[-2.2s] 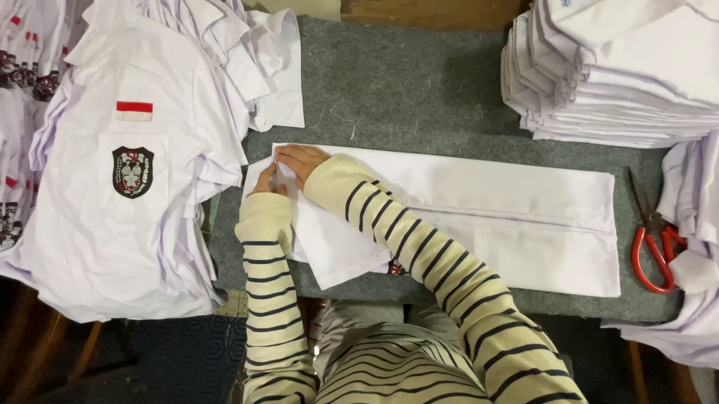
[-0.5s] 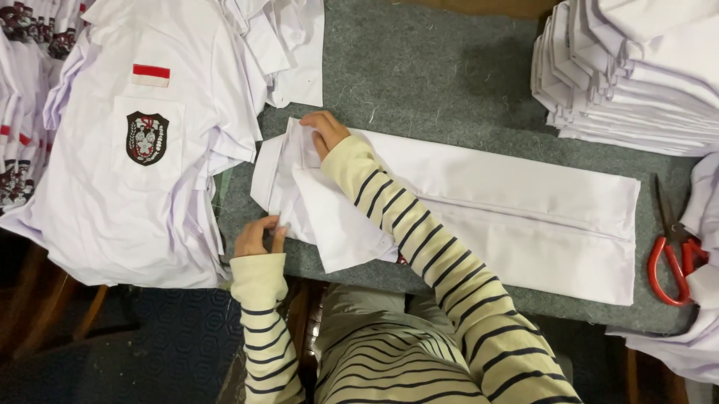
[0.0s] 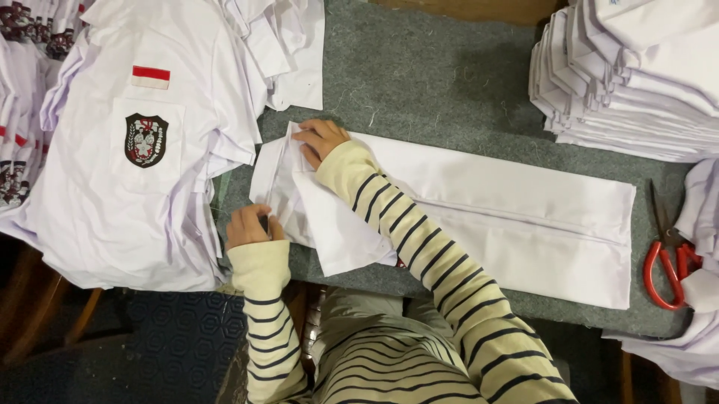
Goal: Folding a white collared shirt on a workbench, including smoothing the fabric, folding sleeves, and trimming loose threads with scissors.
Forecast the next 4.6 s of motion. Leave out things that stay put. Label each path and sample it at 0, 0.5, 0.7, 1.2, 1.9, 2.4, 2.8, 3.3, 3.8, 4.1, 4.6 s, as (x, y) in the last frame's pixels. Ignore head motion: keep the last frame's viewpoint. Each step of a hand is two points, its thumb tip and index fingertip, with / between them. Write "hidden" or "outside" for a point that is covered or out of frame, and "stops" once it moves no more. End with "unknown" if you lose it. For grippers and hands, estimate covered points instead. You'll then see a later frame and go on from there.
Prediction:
left hand: (272, 220)/(264, 211) (313, 190)/(300, 173) (313, 190)/(300, 176) (314, 192)/(299, 176) (331, 126)/(329, 105) (315, 122)/(313, 102) (313, 122)/(310, 103) (316, 121)/(314, 103) (316, 121)/(314, 102) (315, 121)/(314, 103) (307, 125)/(309, 106)
right hand: (304, 148)/(297, 140) (304, 149)/(292, 138) (303, 149)/(289, 131) (304, 151)/(289, 130) (318, 150)/(309, 138) (349, 111)/(339, 90) (380, 112)/(372, 92) (418, 148)/(398, 158) (457, 103)/(414, 102) (435, 127)/(403, 114) (685, 187)/(648, 164)

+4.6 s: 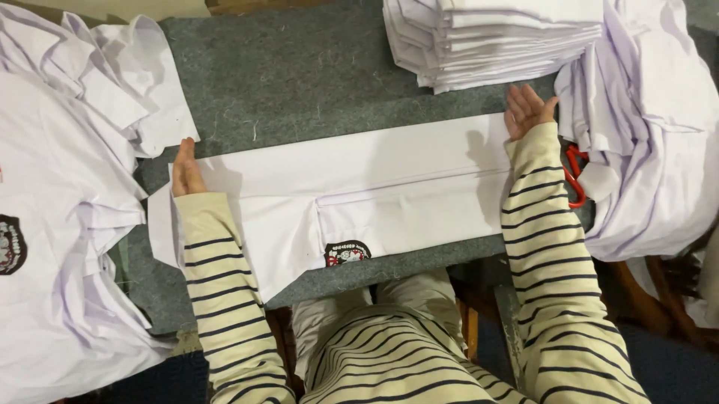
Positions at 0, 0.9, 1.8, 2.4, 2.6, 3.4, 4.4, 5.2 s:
left hand: (186, 161)/(183, 142) (87, 272)/(104, 212) (258, 295)/(264, 277) (259, 297)/(266, 280) (258, 302)/(265, 286) (251, 307)/(267, 284) (211, 229)/(206, 216) (221, 209)/(228, 195)
right hand: (558, 95)/(525, 84) (518, 104)/(510, 89) (326, 266)/(318, 256) (324, 264)/(331, 254) (294, 199)/(299, 196) (275, 123)/(270, 113) (314, 177)/(309, 182) (304, 176)/(302, 172)

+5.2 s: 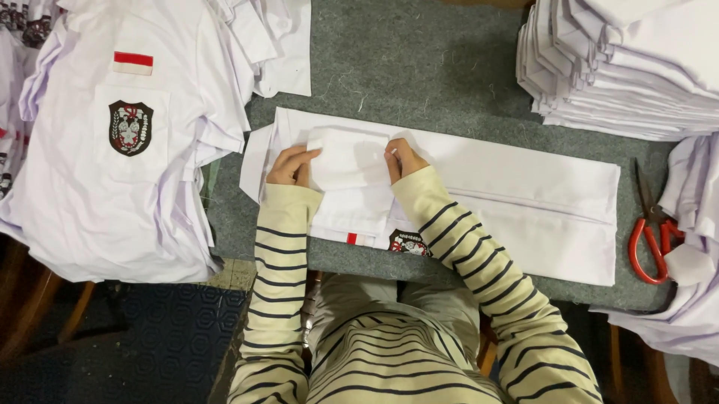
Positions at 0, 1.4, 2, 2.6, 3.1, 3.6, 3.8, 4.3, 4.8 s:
left hand: (306, 161)/(317, 151) (312, 157)/(305, 137) (298, 154)/(297, 148) (372, 206)/(370, 182) (373, 207)/(370, 182) (371, 209)/(371, 181) (366, 206)/(367, 179) (340, 201)/(323, 174) (339, 203)/(322, 174)
right hand: (390, 158)/(390, 153) (392, 157)/(389, 145) (392, 156)/(392, 147) (431, 55)/(405, 45) (377, 113)/(347, 157) (429, 59)/(420, 47) (394, 73)/(354, 84) (308, 92)/(286, 129) (308, 81)/(290, 78)

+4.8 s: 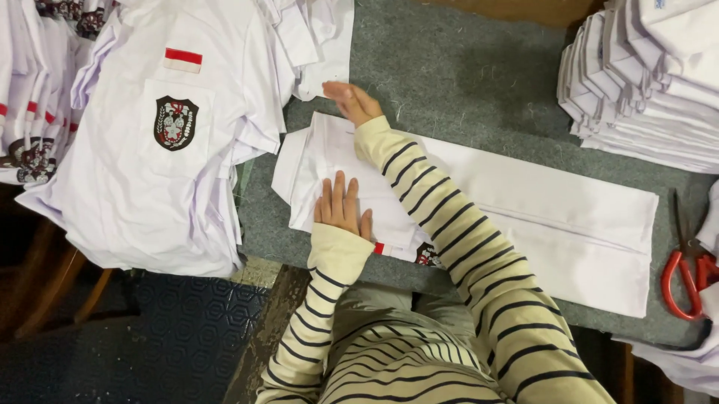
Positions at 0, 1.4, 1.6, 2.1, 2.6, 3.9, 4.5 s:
left hand: (369, 210)/(354, 180) (310, 214)/(306, 194) (313, 214)/(306, 196) (317, 204)/(297, 187) (320, 199)/(293, 182) (300, 208)/(288, 221) (277, 213)/(270, 212)
right hand: (347, 86)/(329, 82) (319, 151)/(309, 142) (320, 153)/(312, 139) (322, 155)/(315, 130) (321, 148)/(311, 113) (329, 147)/(320, 124) (329, 147)/(320, 122)

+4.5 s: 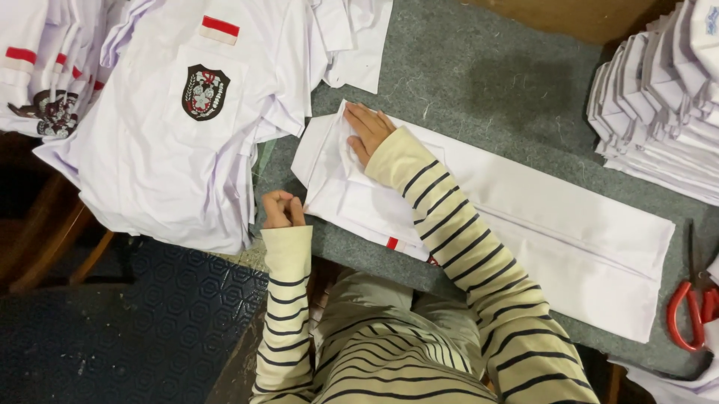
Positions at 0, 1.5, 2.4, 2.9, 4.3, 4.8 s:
left hand: (293, 201)/(286, 199) (313, 213)/(301, 212) (313, 213)/(299, 209) (311, 208)/(302, 208) (343, 157)/(331, 165) (339, 165)/(332, 169)

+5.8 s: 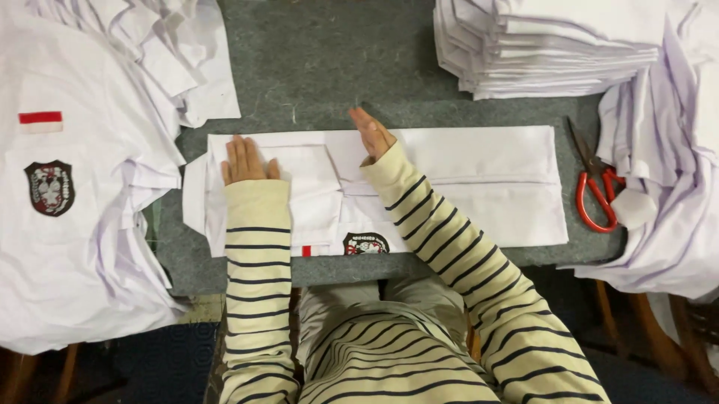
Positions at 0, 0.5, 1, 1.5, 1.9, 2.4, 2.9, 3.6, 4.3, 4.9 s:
left hand: (278, 165)/(249, 139) (272, 166)/(245, 140) (275, 172)/(250, 144) (328, 205)/(300, 175) (328, 207)/(301, 176) (322, 205)/(296, 175) (326, 208)/(299, 177) (324, 207)/(298, 176) (325, 208)/(300, 177) (324, 216)/(290, 177)
right hand: (371, 123)/(357, 107) (527, 118)/(513, 103) (529, 134)/(519, 113) (407, 201)/(382, 178) (580, 183)/(555, 161) (667, 193)/(644, 167) (521, 227)/(490, 206) (606, 225)/(614, 208) (576, 134)/(567, 123) (619, 202)/(613, 191)

